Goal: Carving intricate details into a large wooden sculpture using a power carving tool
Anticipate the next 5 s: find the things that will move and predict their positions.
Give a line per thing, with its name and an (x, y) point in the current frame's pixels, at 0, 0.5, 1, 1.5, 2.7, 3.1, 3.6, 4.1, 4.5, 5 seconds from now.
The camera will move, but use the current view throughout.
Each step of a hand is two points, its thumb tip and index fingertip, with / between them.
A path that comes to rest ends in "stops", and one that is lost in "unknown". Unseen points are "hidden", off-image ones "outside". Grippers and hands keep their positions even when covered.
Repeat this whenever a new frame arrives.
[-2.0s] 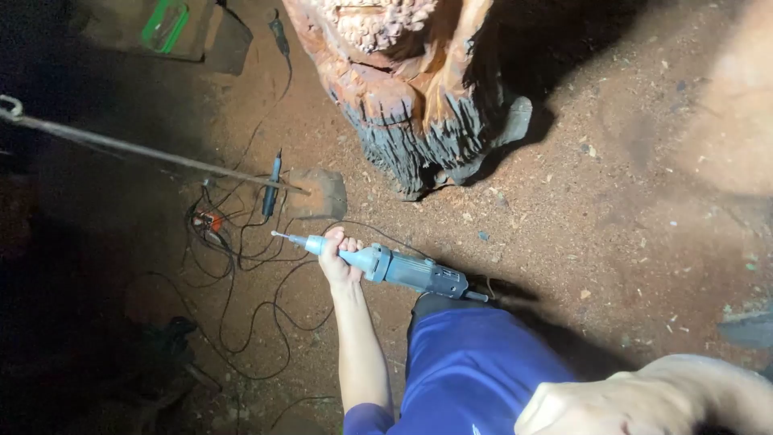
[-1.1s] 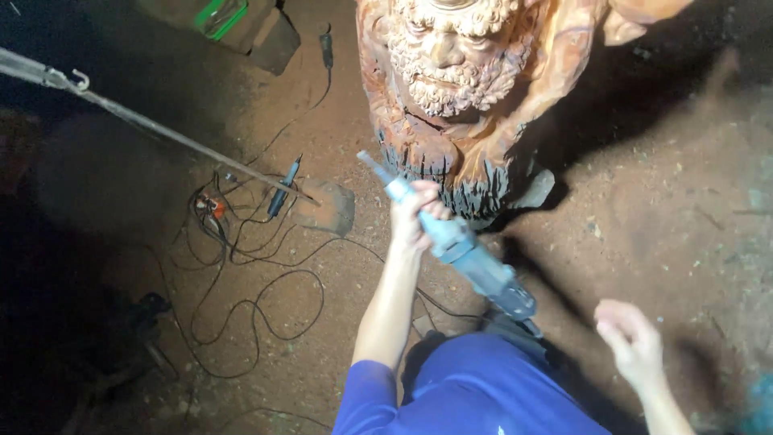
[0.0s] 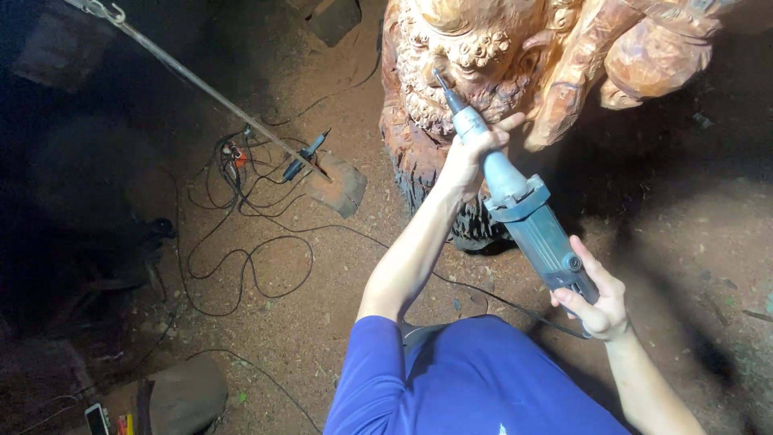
left hand: (517, 134)/(507, 127) (516, 133)/(512, 130) (507, 135)/(503, 135) (506, 135)/(504, 136) (510, 133)/(501, 133) (513, 132)/(504, 132) (510, 135)/(502, 133) (526, 147)/(516, 143) (520, 144)/(507, 142) (520, 143)/(511, 141)

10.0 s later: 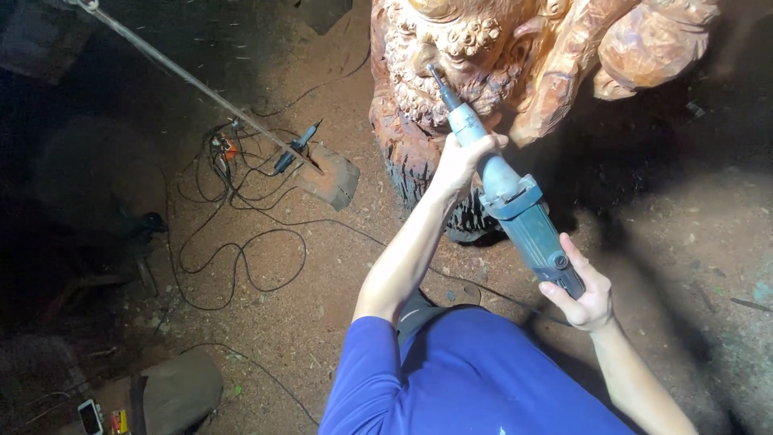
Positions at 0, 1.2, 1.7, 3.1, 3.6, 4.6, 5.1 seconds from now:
large blue-gray die grinder: (515, 202) (513, 200) (529, 208) (493, 247) (504, 244) (510, 203) (506, 204)
left hand: (508, 143)/(504, 137) (508, 138)/(501, 135) (522, 143)/(510, 148) (471, 189)/(477, 176) (501, 184)/(499, 177) (512, 132)/(505, 127) (510, 135)/(501, 129)
right hand: (545, 285)/(565, 241) (547, 282)/(566, 236) (569, 285)/(582, 238) (548, 344)/(563, 296) (541, 329)/(546, 259) (543, 283)/(555, 236) (540, 286)/(554, 240)

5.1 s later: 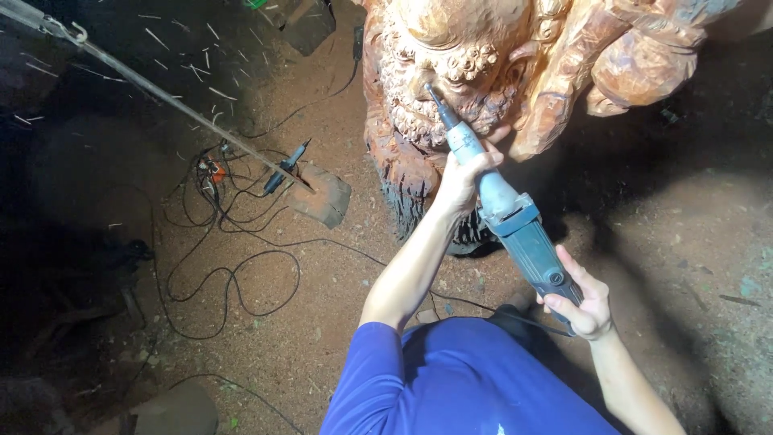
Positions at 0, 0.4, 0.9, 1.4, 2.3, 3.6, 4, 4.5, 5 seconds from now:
large blue-gray die grinder: (511, 219) (510, 219) (510, 222) (512, 221) (507, 222) (502, 221) (501, 220) (501, 219) (516, 235)
left hand: (513, 152)/(503, 146) (515, 150)/(503, 145) (510, 154)/(501, 149) (509, 155)/(500, 152) (507, 159)/(499, 161) (504, 157)/(496, 158) (503, 157)/(495, 156) (500, 157)/(493, 155) (510, 174)/(505, 148)
right hand: (547, 297)/(558, 250) (541, 299)/(552, 251) (546, 302)/(555, 253) (547, 301)/(558, 253) (536, 305)/(550, 256) (529, 305)/(544, 257) (525, 304)/(542, 257) (526, 305)/(545, 257) (547, 317)/(564, 271)

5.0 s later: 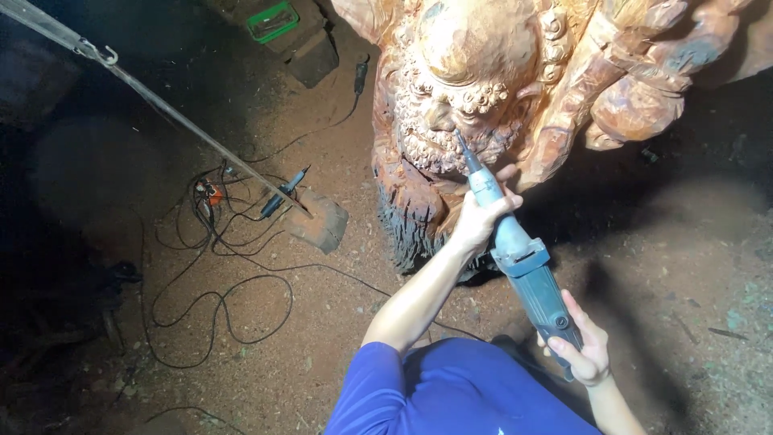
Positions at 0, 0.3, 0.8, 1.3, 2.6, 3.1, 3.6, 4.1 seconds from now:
left hand: (517, 200)/(511, 176) (509, 191)/(504, 191) (504, 192)/(496, 191) (506, 196)/(500, 193) (508, 191)/(504, 189) (511, 195)/(508, 176) (512, 194)/(509, 161) (510, 191)/(505, 169)
right hand: (553, 340)/(568, 294) (556, 333)/(569, 288) (554, 332)/(565, 286) (551, 336)/(564, 291) (545, 336)/(560, 289) (544, 339)/(561, 291) (541, 340)/(561, 293) (536, 338)/(555, 293)

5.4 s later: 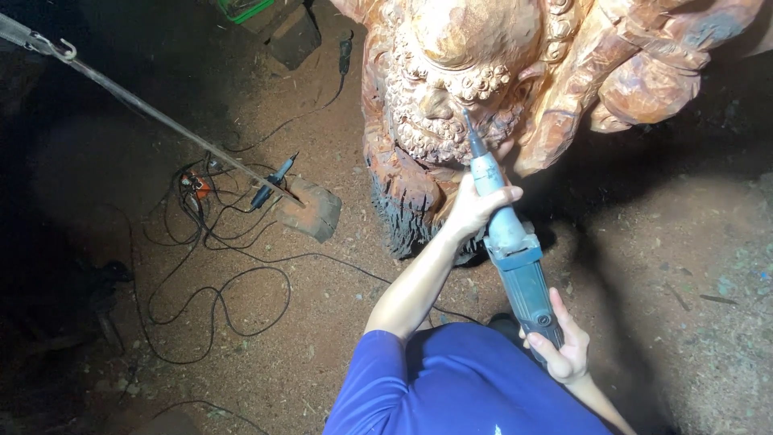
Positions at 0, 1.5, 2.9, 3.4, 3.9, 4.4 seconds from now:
large blue-gray die grinder: (515, 254) (529, 246) (579, 231) stops
left hand: (517, 191)/(510, 141) (531, 183)/(517, 140) (573, 177)/(563, 180) (567, 176)/(554, 181) stops
right hand: (533, 335)/(557, 291) (552, 328)/(572, 284) (629, 315)/(637, 263) (628, 313)/(636, 261) (623, 313)/(632, 263) (620, 317)/(632, 264)

